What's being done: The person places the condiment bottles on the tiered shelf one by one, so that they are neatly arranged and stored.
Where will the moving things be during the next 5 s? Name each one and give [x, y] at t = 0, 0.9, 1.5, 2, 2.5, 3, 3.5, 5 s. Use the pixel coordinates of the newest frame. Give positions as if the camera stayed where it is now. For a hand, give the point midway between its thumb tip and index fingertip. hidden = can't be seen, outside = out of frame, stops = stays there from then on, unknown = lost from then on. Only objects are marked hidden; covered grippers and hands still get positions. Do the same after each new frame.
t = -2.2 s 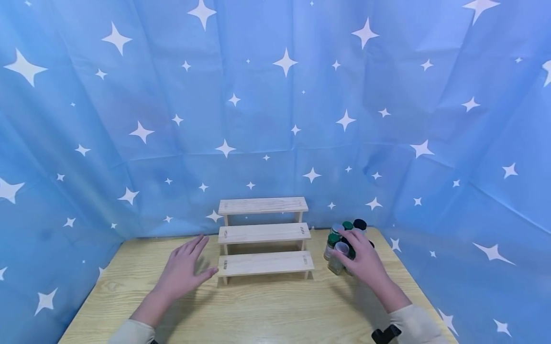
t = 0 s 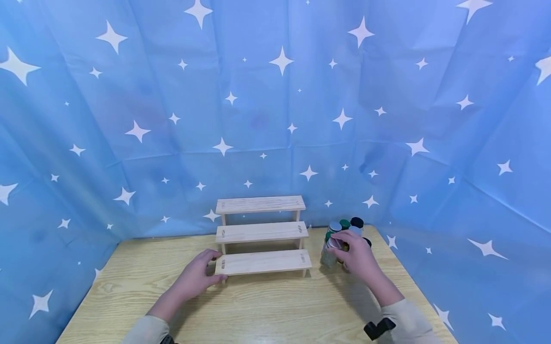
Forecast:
silver-lidded jar of green herbs: [330, 252] [305, 224] [274, 206] [250, 194] [235, 191] [233, 195] stops
right hand: [336, 244] [308, 213] [275, 195] [251, 184] [237, 180] [234, 183] [249, 177] [358, 240]

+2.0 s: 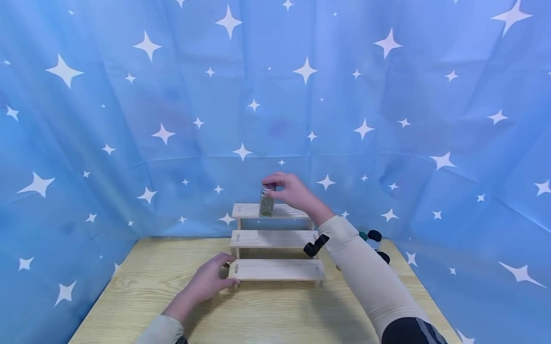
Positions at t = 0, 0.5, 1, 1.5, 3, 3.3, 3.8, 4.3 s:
silver-lidded jar of green herbs: [267, 200] [252, 196] [250, 199] stops
right hand: [269, 189] [255, 184] [252, 188] [267, 183] [376, 253] [373, 260] [372, 267] [365, 261]

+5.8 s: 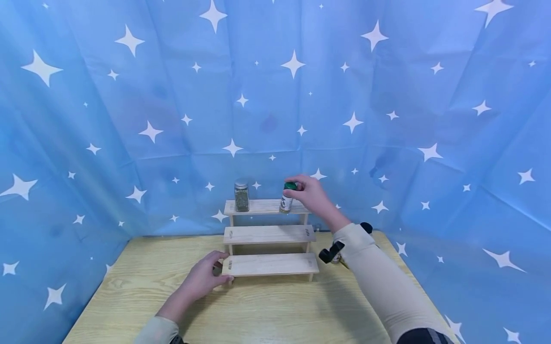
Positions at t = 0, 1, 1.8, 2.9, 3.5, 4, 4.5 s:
green-capped spice bottle with white label: [288, 197] [271, 195] stops
black-lidded jar of pale powder: [369, 259] [369, 259] [369, 259] [369, 259] [368, 259] [370, 260] [370, 248]
right hand: [291, 186] [272, 184] [293, 187] [373, 236] [376, 249] [379, 250] [379, 236]

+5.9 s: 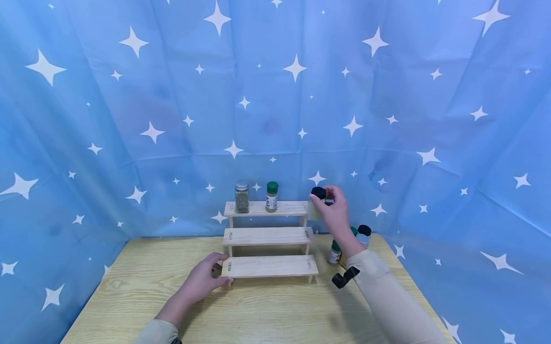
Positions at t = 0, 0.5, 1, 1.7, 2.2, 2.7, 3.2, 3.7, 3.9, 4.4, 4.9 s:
black-lidded jar of pale powder: [315, 204] [302, 197] [296, 197] stops
right hand: [322, 193] [309, 186] [302, 186] [300, 186] [312, 193] [328, 217] [338, 235] [339, 243] [339, 244] stops

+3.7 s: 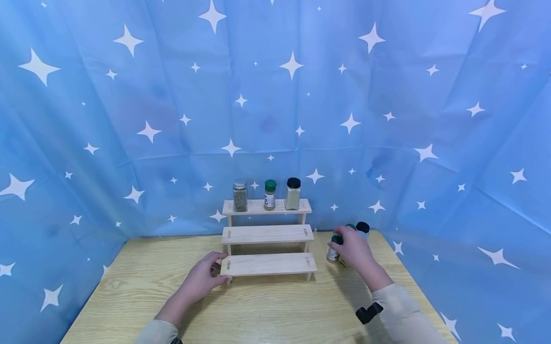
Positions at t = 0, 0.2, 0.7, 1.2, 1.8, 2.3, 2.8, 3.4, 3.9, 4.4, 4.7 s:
green-capped spice bottle with white label: [334, 248] [333, 249] [331, 252] [331, 252] [329, 238] [305, 232] [275, 229] [250, 221] [242, 222] stops
right hand: [338, 240] [337, 241] [336, 246] [335, 243] [332, 227] [309, 223] [278, 219] [253, 211] [242, 212] stops

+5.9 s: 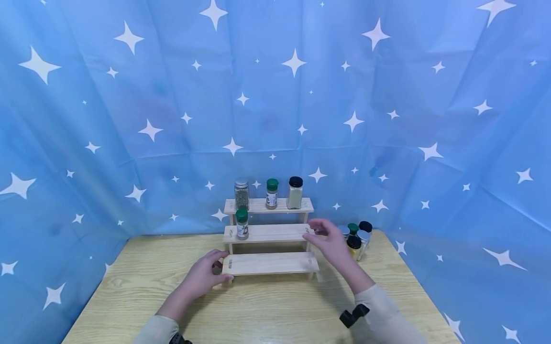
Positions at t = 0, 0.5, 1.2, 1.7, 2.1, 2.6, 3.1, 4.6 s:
black-lidded jar of yellow powder: [353, 248] [353, 248] [349, 252] [347, 255] [346, 256] [341, 254] [326, 230] [274, 222]
right hand: [313, 229] [352, 235] [358, 240] [355, 245] [353, 248] [346, 244] [331, 220] [276, 213]

